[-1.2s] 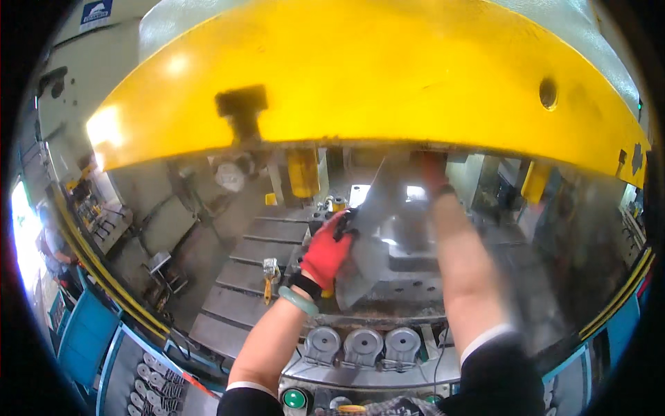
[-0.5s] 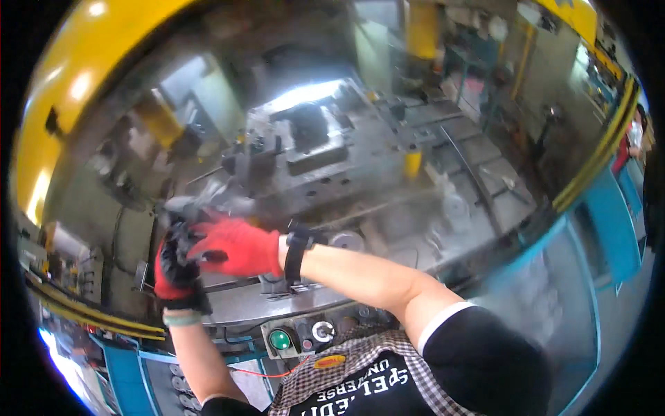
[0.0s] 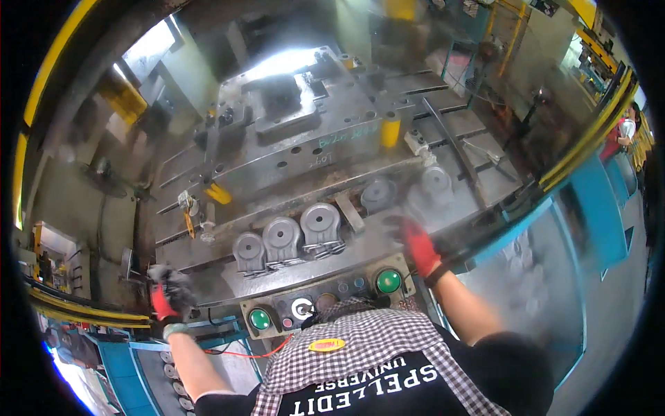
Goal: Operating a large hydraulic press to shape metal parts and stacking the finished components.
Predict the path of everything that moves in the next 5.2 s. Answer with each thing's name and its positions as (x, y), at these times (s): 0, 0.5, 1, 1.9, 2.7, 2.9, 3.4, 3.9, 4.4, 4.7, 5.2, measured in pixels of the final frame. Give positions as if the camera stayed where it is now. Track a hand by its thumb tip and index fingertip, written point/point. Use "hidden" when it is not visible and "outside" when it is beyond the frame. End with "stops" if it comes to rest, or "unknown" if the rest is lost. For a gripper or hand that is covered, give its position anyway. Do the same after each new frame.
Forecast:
grey cloth rag: (173, 284) (186, 292) (162, 303) stops
round stamped metal bracket: (379, 196) (371, 199) (349, 254) (336, 213) (267, 100) stops
left hand: (156, 283)/(163, 278) (190, 295)/(187, 289) (352, 253)/(346, 233) (298, 285)/(295, 257) (217, 307)/(211, 299) (223, 297)/(212, 289) (196, 282)/(187, 277) (259, 323)/(246, 326) stops
right hand: (403, 224)/(396, 220) (386, 188)/(384, 190) (378, 270)/(362, 257) (394, 214)/(366, 213) (298, 69)/(272, 81) (312, 84)/(279, 104) (426, 241)/(404, 251) (384, 269)/(403, 250) stops

